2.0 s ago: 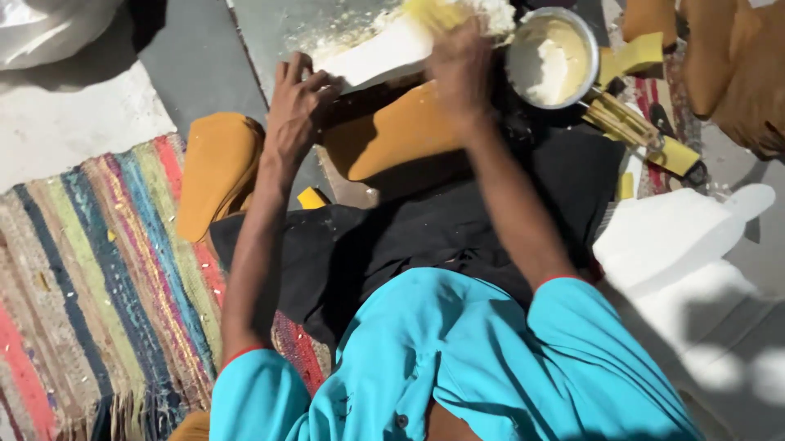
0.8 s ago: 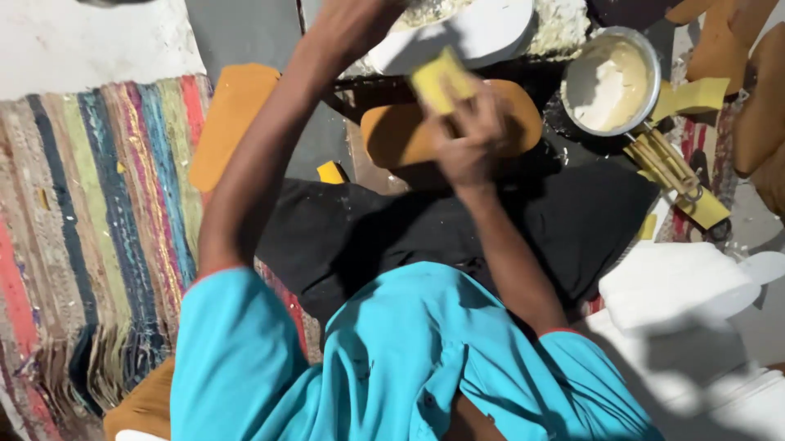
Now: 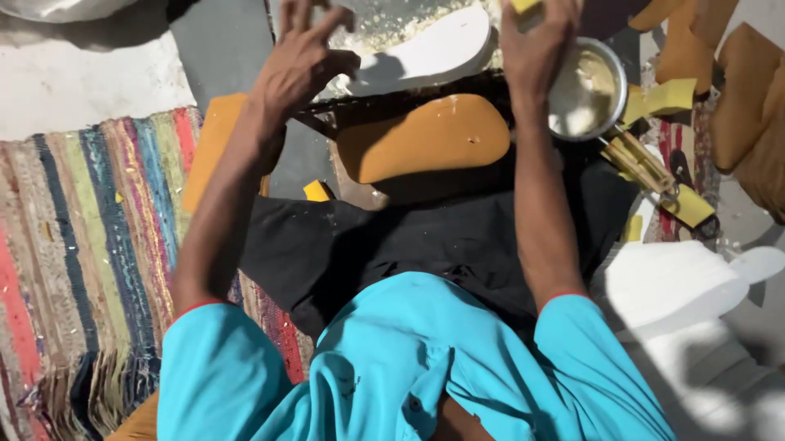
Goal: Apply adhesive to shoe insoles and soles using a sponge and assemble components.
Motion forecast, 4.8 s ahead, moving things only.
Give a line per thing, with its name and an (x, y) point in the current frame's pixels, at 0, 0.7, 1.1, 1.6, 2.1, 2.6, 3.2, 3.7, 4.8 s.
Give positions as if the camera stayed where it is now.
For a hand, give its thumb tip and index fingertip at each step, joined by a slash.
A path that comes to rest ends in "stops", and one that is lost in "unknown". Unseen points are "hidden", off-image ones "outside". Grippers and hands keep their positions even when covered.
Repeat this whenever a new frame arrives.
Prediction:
yellow sponge block: (525, 7) hidden hidden hidden hidden hidden hidden hidden (452, 28)
white insole: (423, 51) (347, 156) (398, 213) (413, 152) (411, 144) (412, 143) (413, 145) (404, 142) (413, 137)
left hand: (349, 64)/(349, 44) (281, 191)/(272, 179) (330, 220)/(327, 210) (345, 175)/(322, 158) (358, 157)/(335, 137) (357, 150)/(335, 137) (355, 160)/(359, 129) (360, 158)/(328, 123) (204, 127)/(190, 125)
right hand: (500, 6)/outside (432, 132)/(437, 114) (460, 193)/(467, 169) (470, 144)/(496, 121) (455, 159)/(451, 141) (441, 164)/(440, 139) (453, 163)/(445, 140) (400, 270)/(394, 266) (441, 203)/(450, 200)

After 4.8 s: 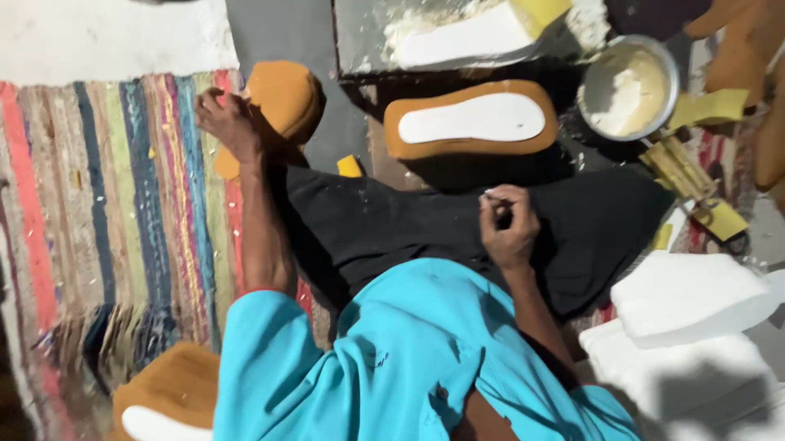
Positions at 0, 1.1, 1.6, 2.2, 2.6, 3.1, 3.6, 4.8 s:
left hand: (248, 103)/(235, 99) (305, 176)/(407, 161) (321, 184)/(461, 184) (301, 200)/(426, 140) (319, 195)/(456, 169) (389, 178)/(442, 125) (454, 187)/(411, 119) (366, 183)/(478, 193)
right hand: (487, 198)/(497, 196) (434, 185)/(429, 148) (467, 189)/(458, 175) (478, 185)/(476, 168) (474, 199)/(477, 187) (500, 193)/(496, 196) (451, 206)/(452, 193) (492, 175)/(489, 171)

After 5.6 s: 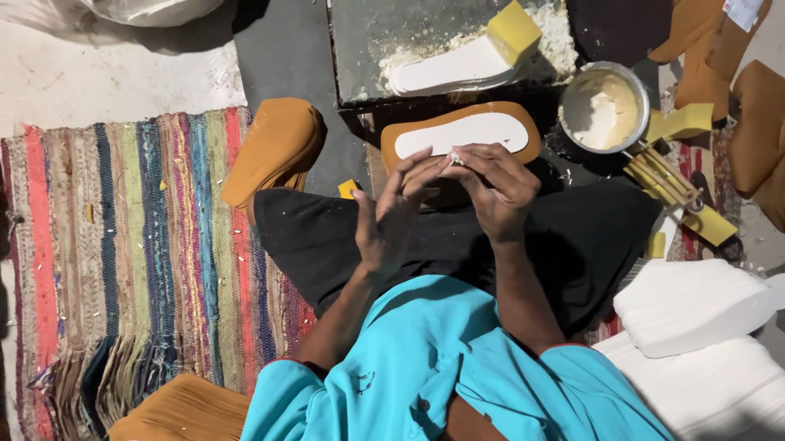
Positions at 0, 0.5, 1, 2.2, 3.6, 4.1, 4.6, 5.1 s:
left hand: (352, 191)/(426, 150) (335, 177)/(426, 164) (385, 168)/(407, 149) (304, 138)/(356, 162) (263, 40)/(278, 15) (450, 130)/(437, 92) (419, 108)/(414, 43) (438, 175)/(425, 102)
right hand: (450, 167)/(458, 151) (452, 174)/(455, 168) (444, 184)/(436, 174) (502, 151)/(485, 145) (581, 157)/(571, 150) (478, 193)/(514, 146) (463, 204)/(485, 128) (470, 223)/(467, 119)

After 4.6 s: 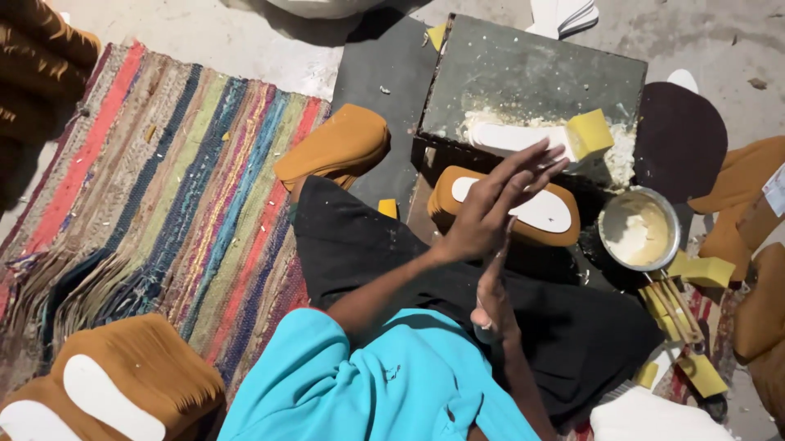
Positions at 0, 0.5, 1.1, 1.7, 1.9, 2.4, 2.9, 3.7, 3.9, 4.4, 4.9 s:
left hand: (524, 179)/(536, 134) (525, 233)/(528, 177) (428, 168)/(459, 150) (447, 223)/(441, 196) (420, 164)/(422, 120) (412, 169)/(432, 141) (415, 190)/(434, 154) (396, 149)/(394, 121) (393, 143)/(399, 123) (413, 201)/(416, 152) (388, 174)/(393, 138)
right hand: (515, 270)/(548, 219) (529, 284)/(544, 205) (458, 293)/(478, 217) (458, 292)/(450, 219) (449, 307)/(431, 231) (424, 326)/(419, 230) (438, 311)/(434, 219) (411, 277)/(411, 205) (408, 277)/(413, 202) (412, 218)/(419, 165) (412, 245)/(408, 196)

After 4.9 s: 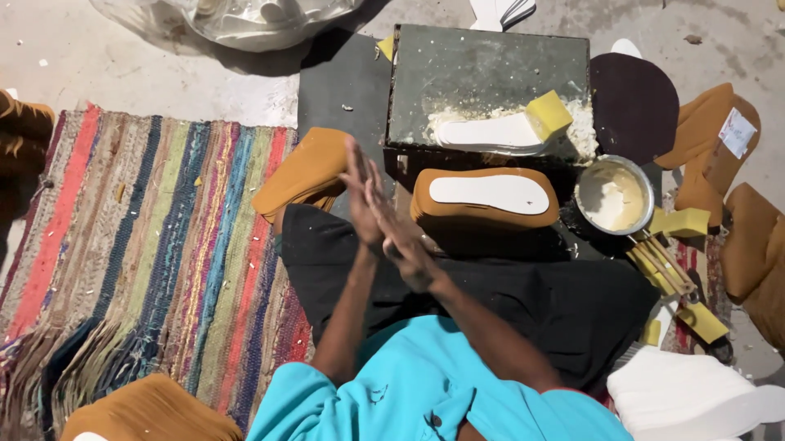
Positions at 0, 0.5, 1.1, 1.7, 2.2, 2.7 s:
left hand: (348, 180)/(346, 144) (385, 197)/(389, 165) (387, 191)/(372, 166) (352, 183)/(348, 177) (360, 187)/(352, 180) (365, 191)/(363, 191)
right hand: (384, 244)/(372, 198) (408, 214)/(399, 176) (403, 229)/(395, 205) (412, 249)/(418, 266) (422, 236)/(416, 251) (438, 242)/(435, 242)

